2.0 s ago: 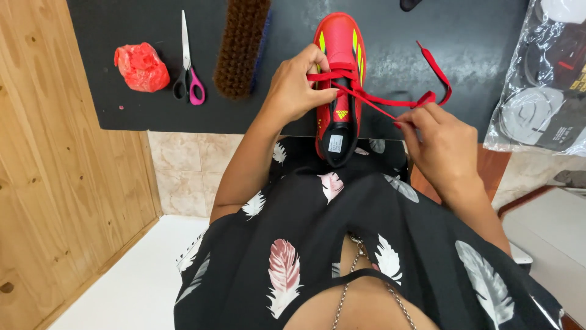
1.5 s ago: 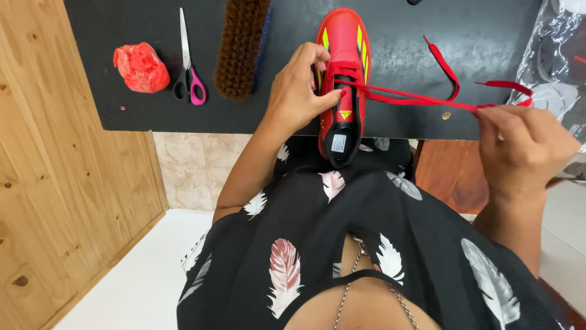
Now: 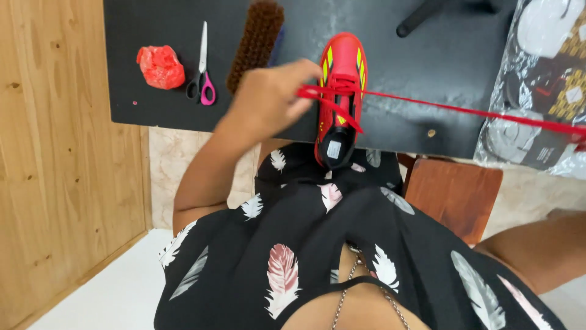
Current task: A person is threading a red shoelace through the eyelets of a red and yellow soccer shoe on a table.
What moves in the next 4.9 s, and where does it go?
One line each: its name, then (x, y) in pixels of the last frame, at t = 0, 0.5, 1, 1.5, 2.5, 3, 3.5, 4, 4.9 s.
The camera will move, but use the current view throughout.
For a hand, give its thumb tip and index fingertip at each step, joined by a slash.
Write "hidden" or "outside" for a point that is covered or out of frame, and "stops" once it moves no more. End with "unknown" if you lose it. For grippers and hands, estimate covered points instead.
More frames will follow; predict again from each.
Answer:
left hand: (308, 96)/(318, 81) (221, 71)/(206, 44) (333, 108)/(337, 99) (347, 118)/(346, 102) (342, 119)/(348, 107) (338, 111)/(345, 109) (346, 104)/(340, 106) (295, 98)/(292, 101) (337, 110)/(331, 105)

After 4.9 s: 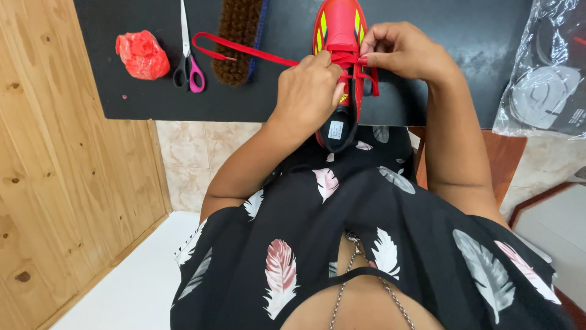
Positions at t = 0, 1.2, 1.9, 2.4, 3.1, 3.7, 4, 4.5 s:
red shoelace: (344, 60) (342, 59) (336, 66) (347, 65) (344, 64) (332, 70) (337, 67) (345, 59)
left hand: (340, 86)/(333, 80) (337, 73)/(329, 84) (267, 122)/(267, 112) (334, 80)/(331, 78) (324, 79)/(318, 79) (314, 87)/(308, 86) (321, 108)/(331, 100) (326, 56)/(308, 57)
right hand: (363, 59)/(365, 57) (350, 91)/(364, 50) (349, 93)/(361, 57) (349, 97)/(363, 60) (348, 98)/(360, 61) (344, 95)/(334, 68) (353, 125)/(357, 127) (522, 58)/(522, 55)

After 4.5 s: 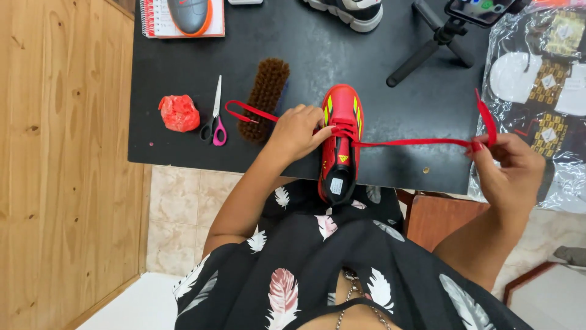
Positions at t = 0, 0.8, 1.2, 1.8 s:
red shoelace: (346, 133) (340, 139) (332, 136) (317, 136)
left hand: (331, 130)/(317, 129) (273, 146)/(266, 163) (184, 137)/(195, 159) (261, 137)/(263, 133)
right hand: (476, 144)/(476, 142) (379, 157)/(380, 136) (364, 147)/(356, 137) (357, 144)/(350, 140)

